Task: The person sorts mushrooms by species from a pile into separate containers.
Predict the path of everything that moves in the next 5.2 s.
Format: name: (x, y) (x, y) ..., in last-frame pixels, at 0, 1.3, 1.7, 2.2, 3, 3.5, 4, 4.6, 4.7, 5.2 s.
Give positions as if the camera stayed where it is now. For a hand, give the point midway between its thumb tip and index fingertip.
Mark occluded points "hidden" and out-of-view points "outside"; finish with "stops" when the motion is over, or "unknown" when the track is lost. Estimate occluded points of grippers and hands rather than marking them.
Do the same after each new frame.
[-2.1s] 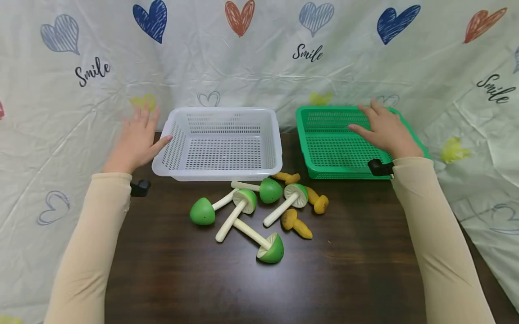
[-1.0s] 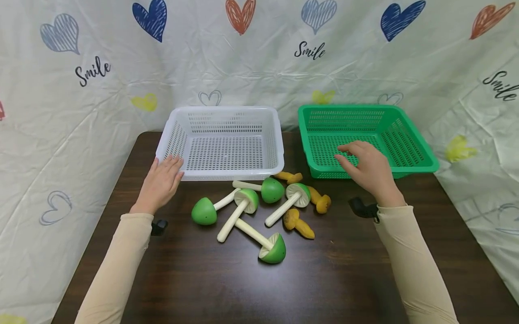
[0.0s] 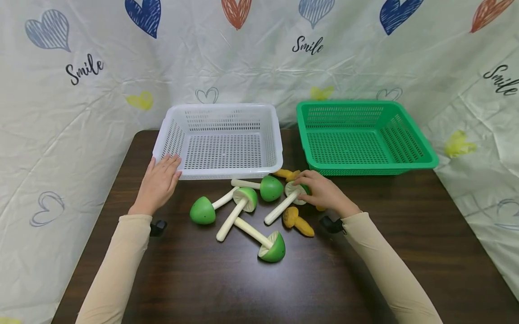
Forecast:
green-capped toy mushroom with white stem: (288, 201) (286, 198) (285, 194) (281, 185) (256, 151) (251, 143) (246, 152) (247, 162) stops
right hand: (303, 192) (300, 197) (301, 193) (296, 180) (271, 147) (264, 138) (259, 140) (267, 152) (268, 157) (264, 196)

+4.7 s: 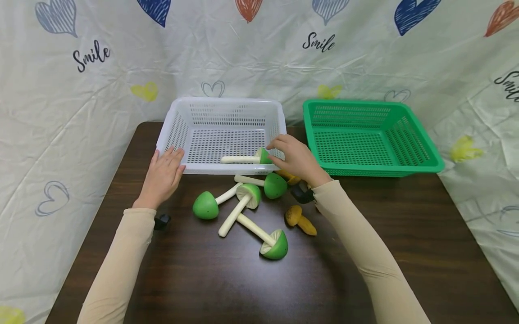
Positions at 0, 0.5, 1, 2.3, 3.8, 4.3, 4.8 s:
green-capped toy mushroom with white stem: (265, 237) (265, 237) (265, 237) (264, 238) (267, 230) (267, 221) (269, 214)
right hand: (274, 155) (269, 194) (263, 222) (270, 240) (271, 235) (271, 227) (273, 218)

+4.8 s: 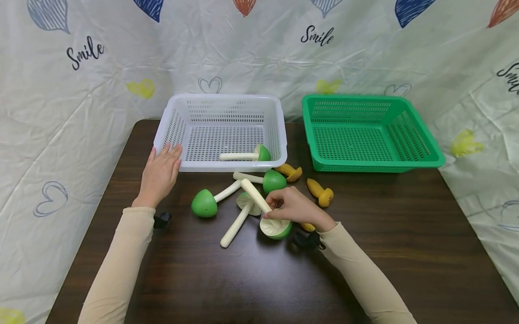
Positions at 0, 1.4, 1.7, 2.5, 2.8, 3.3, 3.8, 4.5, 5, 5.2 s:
green-capped toy mushroom with white stem: (268, 212) (267, 169) (263, 162) (262, 140) (259, 135) (252, 135) (251, 137) (218, 150) stops
right hand: (272, 216) (271, 172) (268, 164) (264, 140) (261, 135) (255, 134) (254, 137) (256, 140) (258, 147) (256, 157)

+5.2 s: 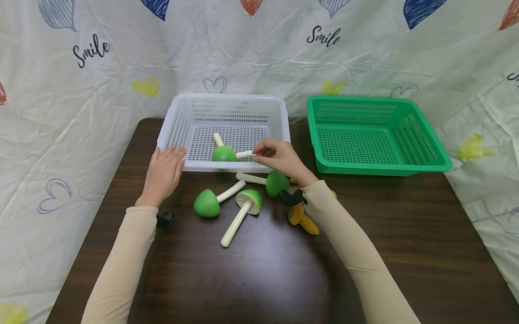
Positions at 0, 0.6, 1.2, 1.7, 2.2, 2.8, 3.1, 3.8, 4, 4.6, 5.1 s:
green-capped toy mushroom with white stem: (243, 212) (243, 212) (241, 213) (235, 212) (236, 208) (240, 203) (242, 198) (246, 188) (247, 182) (249, 166) (249, 160)
right hand: (260, 158) (252, 195) (248, 213) (243, 218) (240, 210) (244, 205) (246, 201) (249, 190) (250, 184) (253, 168) (252, 160)

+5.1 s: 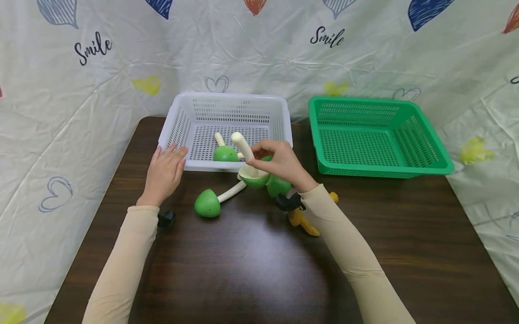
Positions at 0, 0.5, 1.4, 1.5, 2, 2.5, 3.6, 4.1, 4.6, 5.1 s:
green-capped toy mushroom with white stem: (251, 160) (252, 142) (250, 139) (249, 140) (242, 152) stops
right hand: (254, 160) (257, 141) (255, 139) (255, 139) (257, 140) (254, 150) (238, 195) stops

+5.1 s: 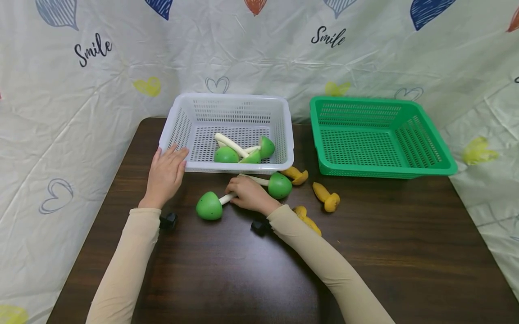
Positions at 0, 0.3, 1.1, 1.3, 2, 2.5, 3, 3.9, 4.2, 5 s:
green-capped toy mushroom with white stem: (220, 202) (220, 202) (220, 201) (220, 201) (219, 201) (215, 202) (216, 204) (221, 196) (223, 192) (226, 169)
left hand: (193, 156) (193, 157) (190, 155) (184, 155) (175, 149) stops
right hand: (235, 198) (235, 198) (235, 198) (235, 198) (234, 198) (234, 200) (237, 202) (243, 197) (245, 194) (249, 170)

